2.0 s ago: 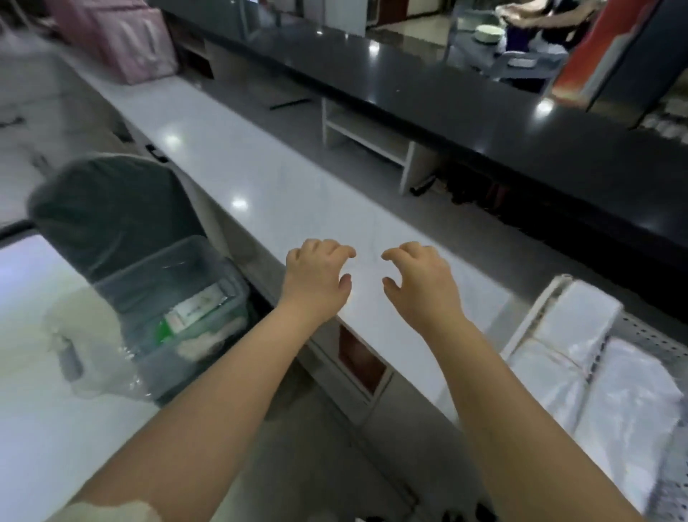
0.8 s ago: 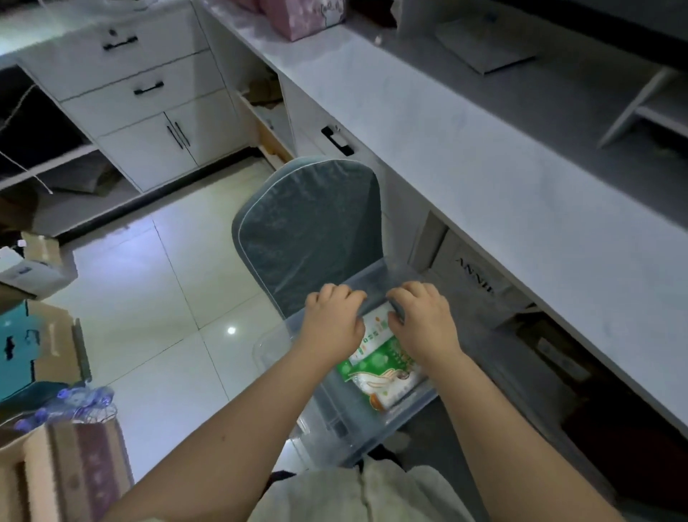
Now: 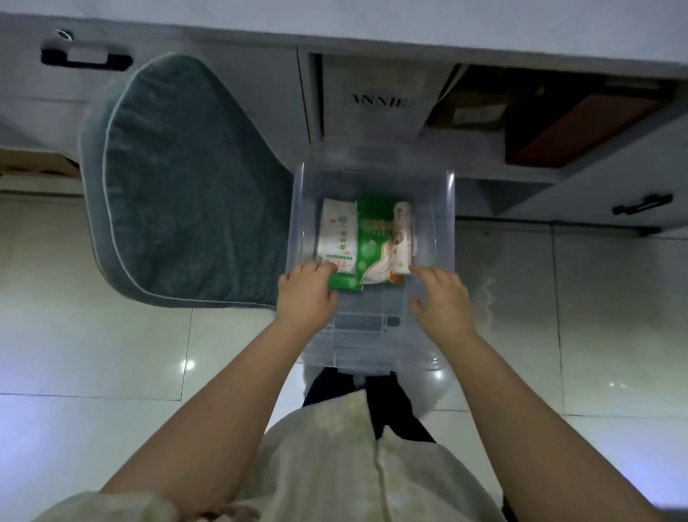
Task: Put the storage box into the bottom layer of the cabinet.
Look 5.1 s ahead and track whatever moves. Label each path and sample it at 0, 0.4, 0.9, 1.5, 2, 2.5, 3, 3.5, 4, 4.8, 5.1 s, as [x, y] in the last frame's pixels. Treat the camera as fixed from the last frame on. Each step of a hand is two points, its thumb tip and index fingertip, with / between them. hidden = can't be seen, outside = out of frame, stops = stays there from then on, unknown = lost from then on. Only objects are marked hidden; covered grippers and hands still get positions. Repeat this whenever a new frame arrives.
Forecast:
clear plastic storage box: [371, 258] [373, 261] [408, 268] outside outside outside outside outside outside outside outside
left hand: [329, 289]/[334, 265] [299, 302]/[272, 265] [325, 313]/[334, 259] outside outside outside outside outside outside outside outside
right hand: [416, 299]/[413, 270] [435, 311]/[451, 281] [477, 350]/[507, 306] outside outside outside outside outside outside outside outside

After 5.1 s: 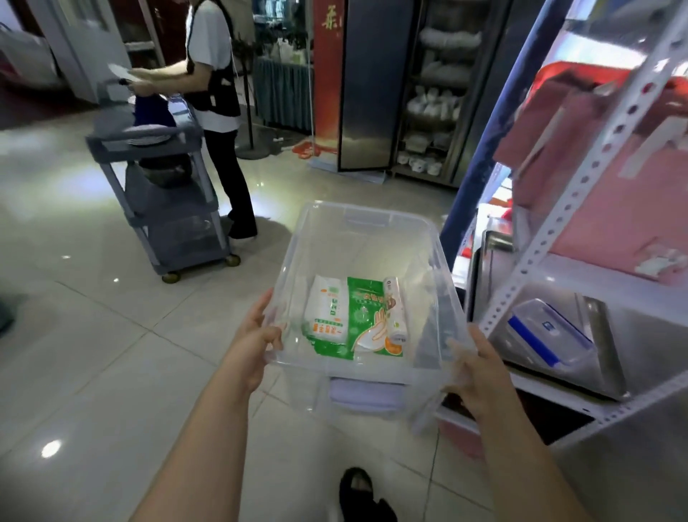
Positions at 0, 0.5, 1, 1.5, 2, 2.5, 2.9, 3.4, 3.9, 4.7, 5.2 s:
clear plastic storage box: [365, 310] [359, 216] [388, 206] [410, 220] [435, 232] [452, 257] stops
clear plastic box lid: hidden hidden hidden [449, 281] [449, 281] [449, 281] [449, 281] [449, 281] [445, 297] [436, 272] [442, 260]
left hand: [283, 341]/[275, 294] [306, 222]/[307, 196] [349, 181]/[360, 174] [384, 187]/[399, 185] [417, 198]/[435, 201] [449, 221]/[454, 224] [449, 226]/[457, 228] [449, 243]/[453, 252] [436, 280]/[446, 291] [434, 241]/[450, 253] [435, 228]/[453, 237]
right hand: [449, 345]/[446, 323] [407, 223]/[415, 219] [408, 214]/[419, 208] [412, 228]/[429, 230] [410, 228]/[429, 233] [430, 257]/[445, 267] [435, 261]/[445, 272] [413, 280]/[415, 283] [423, 314]/[422, 316] [403, 290]/[409, 303] [401, 267]/[406, 283]

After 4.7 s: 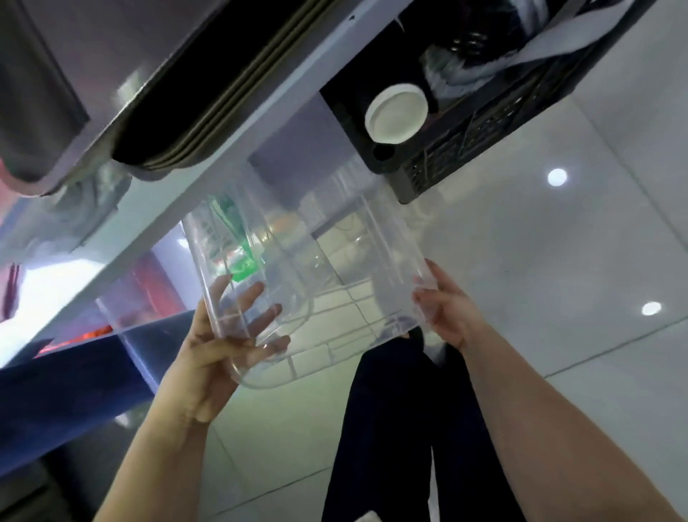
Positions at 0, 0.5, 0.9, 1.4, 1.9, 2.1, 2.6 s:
clear plastic box lid: [312, 274] [273, 286] [198, 327] [193, 310] [191, 307] [178, 310] [193, 292]
left hand: [257, 354]/[242, 279] [196, 404]/[174, 331] [142, 422]/[138, 395] [140, 383]/[128, 362] [136, 387]/[156, 380] [132, 388]/[149, 395] [207, 357]/[184, 325]
right hand: [414, 297]/[416, 263] [401, 352]/[419, 297] [304, 349]/[310, 287] [274, 295]/[273, 256] [270, 297]/[284, 306] [248, 300]/[276, 276] [239, 325]/[197, 320]

